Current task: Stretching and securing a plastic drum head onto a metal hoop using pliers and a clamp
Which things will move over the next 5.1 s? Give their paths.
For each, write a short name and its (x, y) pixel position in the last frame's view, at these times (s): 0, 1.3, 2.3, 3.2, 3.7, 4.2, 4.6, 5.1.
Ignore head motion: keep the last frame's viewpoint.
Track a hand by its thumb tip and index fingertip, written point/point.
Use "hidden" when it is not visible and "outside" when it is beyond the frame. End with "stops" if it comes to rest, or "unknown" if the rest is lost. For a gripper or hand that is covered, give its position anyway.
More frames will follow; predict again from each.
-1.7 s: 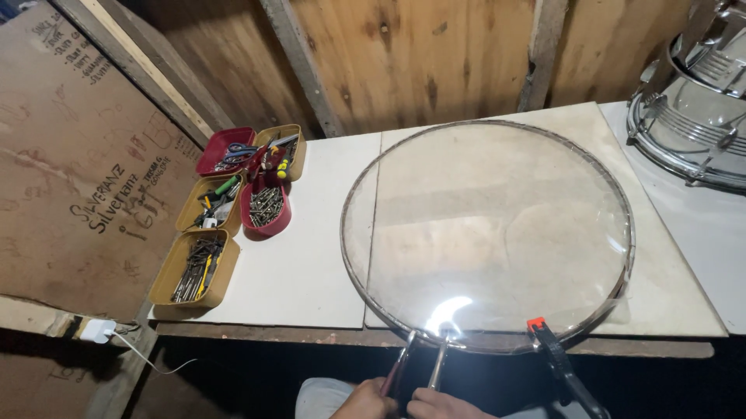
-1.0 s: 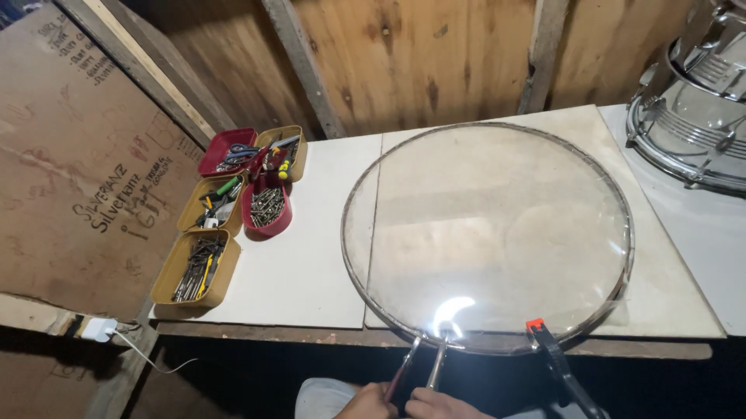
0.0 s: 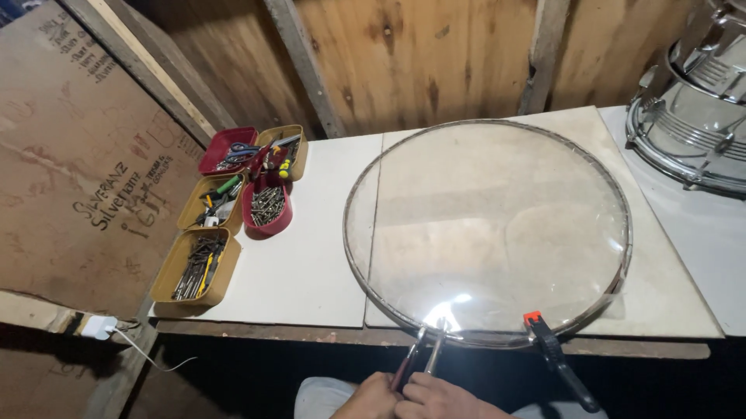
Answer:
clear plastic drum head on metal hoop with clamp: (487, 232) (491, 231) (491, 232) (488, 230) (478, 237) (477, 236) (467, 231) (472, 227)
red-handled pliers: (407, 361) (399, 355) (395, 351) (379, 346) (326, 289) stops
silver locking pliers: (432, 362) (434, 361) (433, 363) (433, 361) (425, 359) (428, 355) (399, 362) (393, 358)
left hand: (399, 397)/(407, 400) (390, 398)/(392, 400) (383, 390)/(384, 394) (373, 394)/(369, 392) (333, 311)/(310, 296) unknown
right hand: (402, 408)/(413, 417) (401, 411)/(416, 418) (400, 403)/(417, 415) (399, 407)/(419, 416) (398, 410)/(372, 394) (405, 401)/(377, 387) (482, 366)/(478, 357) (462, 325)/(462, 329)

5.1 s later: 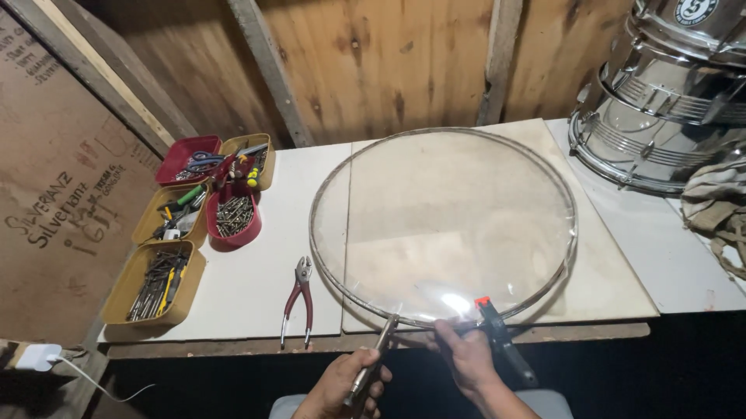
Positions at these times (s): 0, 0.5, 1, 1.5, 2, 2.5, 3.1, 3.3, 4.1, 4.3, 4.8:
silver locking pliers: (373, 358) (389, 365) (402, 365) (403, 371) (424, 366) (433, 366) (430, 363) (432, 363) (433, 361) (433, 361) (427, 363)
left hand: (377, 350)/(388, 378) (394, 371)/(408, 380) (412, 385)/(415, 384) (411, 401)/(420, 373) (436, 415)/(431, 355) (445, 408)/(438, 357) (441, 396)/(431, 354) (444, 392)/(436, 352) (440, 401)/(441, 390) (443, 406)/(441, 391) (437, 400)/(428, 398)
right hand: (437, 322)/(437, 326) (440, 316)/(446, 324) (440, 314)/(442, 329) (436, 319)/(437, 330) (439, 309)/(450, 323) (439, 309)/(450, 327) (441, 308)/(456, 327) (441, 309)/(452, 324) (440, 309)/(451, 331) (440, 308)/(448, 332) (451, 398)/(445, 388)

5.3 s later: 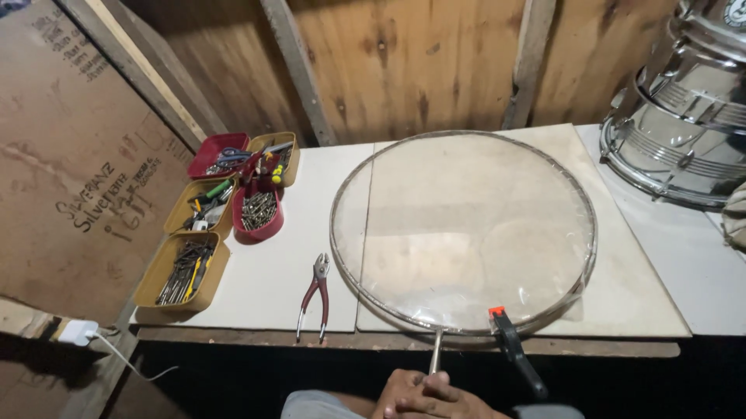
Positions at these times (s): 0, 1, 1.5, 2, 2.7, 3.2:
red-handled pliers: (316, 291) (341, 336) (380, 356) (379, 354) (385, 359) (389, 357)
silver locking pliers: (435, 362) (431, 359) (421, 362) (421, 367) (416, 366) (415, 363)
left hand: (441, 378)/(435, 400) (356, 359)/(354, 368) (378, 394)/(396, 368) (381, 384)/(379, 389) (391, 390)/(404, 377) (397, 382)/(404, 374)
right hand: outside/(392, 418) (408, 406)/(412, 412) (392, 412)/(395, 418) (392, 412)/outside (388, 411)/(389, 418) (383, 408)/(382, 413)

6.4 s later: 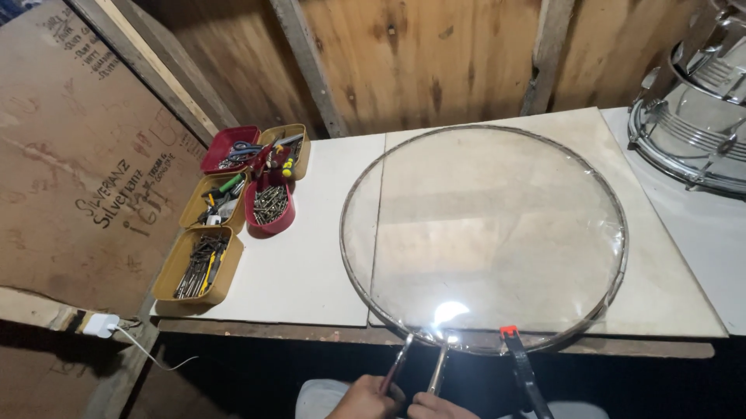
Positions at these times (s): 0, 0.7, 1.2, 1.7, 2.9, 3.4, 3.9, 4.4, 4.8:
red-handled pliers: (395, 367) (398, 356) (397, 343) (405, 346) (409, 349) (405, 349) (396, 345) (413, 352) (413, 352)
left hand: (391, 409)/(398, 408) (395, 389)/(402, 392) (393, 381)/(397, 384) (401, 377)/(396, 383) (405, 380)/(403, 389) (403, 383)/(395, 384) (390, 379)/(389, 378) (408, 382)/(410, 389) (412, 381)/(412, 386)

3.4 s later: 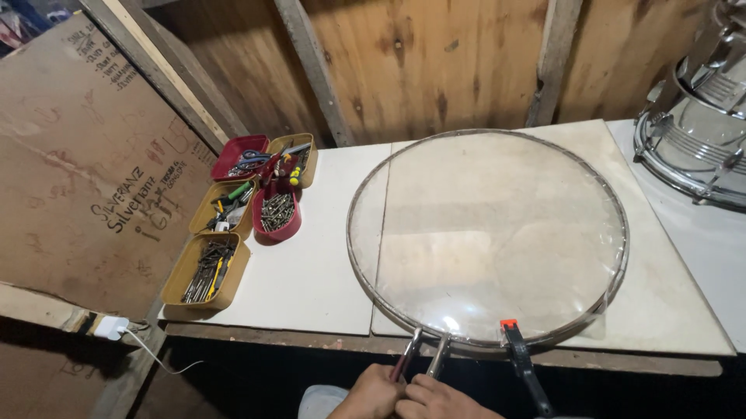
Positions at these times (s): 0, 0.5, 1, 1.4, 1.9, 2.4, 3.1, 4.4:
red-handled pliers: (406, 358) (396, 355) (414, 362) (413, 362) (396, 355) (397, 356) (383, 346) (338, 302)
left hand: (403, 394)/(395, 394) (391, 389)/(389, 388) (408, 392)/(410, 400) (412, 392)/(412, 397) (394, 390)/(387, 390) (397, 390)/(390, 392) (385, 379)/(380, 377) (365, 336)/(366, 331)
right hand: (400, 410)/outside (401, 415)/outside (405, 412)/(411, 417) (402, 415)/(411, 417) (402, 411)/outside (403, 413)/outside (406, 415)/outside (416, 414)/(399, 395)

